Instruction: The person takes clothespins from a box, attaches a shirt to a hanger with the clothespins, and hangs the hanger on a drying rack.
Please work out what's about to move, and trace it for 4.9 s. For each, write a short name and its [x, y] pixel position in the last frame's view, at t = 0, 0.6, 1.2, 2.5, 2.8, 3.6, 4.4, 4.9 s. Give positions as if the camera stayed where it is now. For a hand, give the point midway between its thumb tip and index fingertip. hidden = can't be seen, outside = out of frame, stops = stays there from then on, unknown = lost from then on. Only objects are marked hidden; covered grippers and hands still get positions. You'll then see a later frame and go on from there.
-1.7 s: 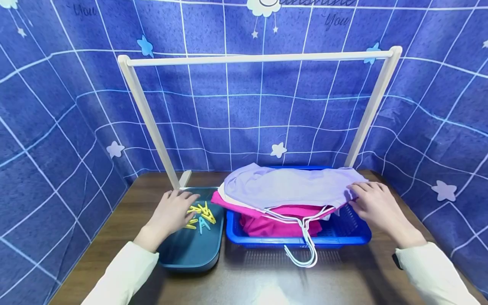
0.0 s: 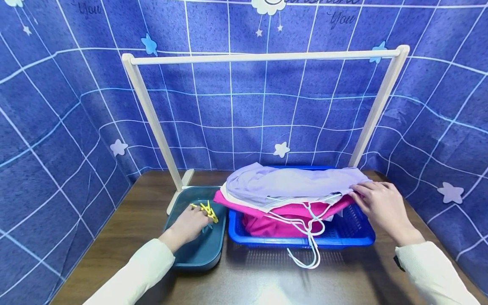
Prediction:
light blue clothespin: [207, 225] hidden hidden [206, 194] [208, 186] [229, 165] [247, 165] [250, 167]
left hand: [202, 225] [205, 226] [206, 226] [202, 196] [204, 189] [224, 168] [239, 167] [243, 168]
right hand: [346, 191] [347, 186] [347, 182] [346, 175] stops

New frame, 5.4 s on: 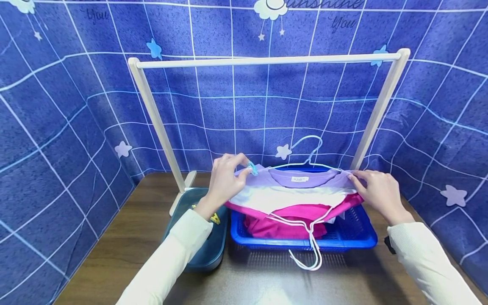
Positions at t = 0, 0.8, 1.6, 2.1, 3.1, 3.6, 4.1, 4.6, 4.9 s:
left hand: [245, 168] [246, 169] [223, 171] [207, 183] [210, 207] [210, 214] stops

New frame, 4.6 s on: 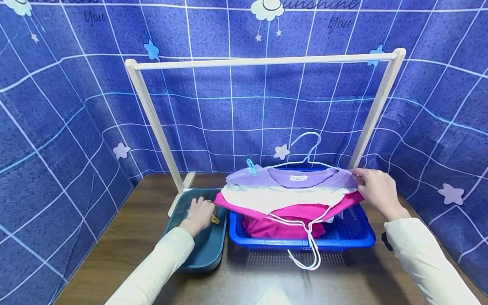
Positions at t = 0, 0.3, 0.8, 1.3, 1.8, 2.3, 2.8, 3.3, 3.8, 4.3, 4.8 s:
yellow clothespin: [215, 219] [215, 219] [211, 213] [209, 204] [209, 190] [212, 175] [219, 168] [226, 157] [238, 152] [257, 157] [271, 167]
left hand: [207, 216] [206, 217] [202, 214] [201, 205] [203, 189] [206, 176] [212, 169] [221, 158] [235, 152] [253, 155] [269, 169]

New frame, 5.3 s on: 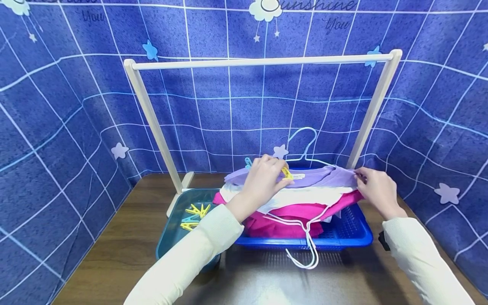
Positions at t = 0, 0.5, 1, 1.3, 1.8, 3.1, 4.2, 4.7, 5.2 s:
yellow clothespin: [287, 173] [302, 176] [320, 176] [330, 174] hidden hidden hidden hidden [343, 166]
left hand: [285, 175] [303, 178] [319, 179] [328, 177] [339, 171] [349, 164] [350, 167] [345, 166] [335, 165]

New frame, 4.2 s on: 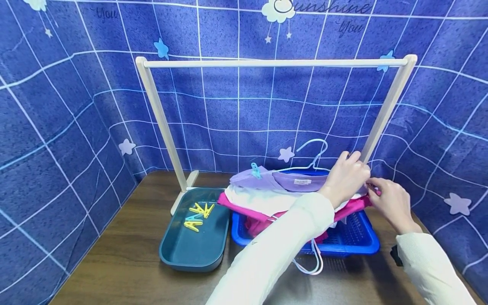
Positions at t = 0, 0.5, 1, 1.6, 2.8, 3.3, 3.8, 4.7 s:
light blue clothespin: [255, 170] [255, 170] [255, 170] [255, 170] [255, 170] [255, 170] [255, 170] [257, 156]
left hand: [359, 173] [354, 171] [344, 170] [326, 183] [261, 159] [241, 166] [236, 175] [234, 166]

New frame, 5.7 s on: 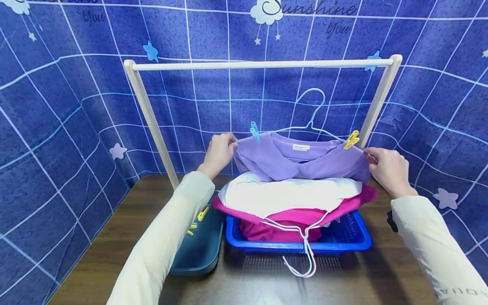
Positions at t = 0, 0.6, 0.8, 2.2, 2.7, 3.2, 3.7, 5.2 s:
purple T-shirt on a light blue hanger: [300, 161] [302, 157] [304, 153] [305, 144] [305, 146] [305, 151] stops
light blue clothespin: [255, 130] [257, 119] [258, 115] [259, 97] [258, 100] [259, 107] stops
yellow clothespin: [352, 140] [353, 130] [355, 125] [360, 109] [358, 111] [356, 118] stops
left hand: [232, 142] [233, 132] [234, 128] [234, 109] [234, 112] [236, 121] [236, 126] [203, 185]
right hand: [363, 154] [366, 146] [367, 142] [372, 129] [372, 132] [370, 138] [371, 140] [348, 192]

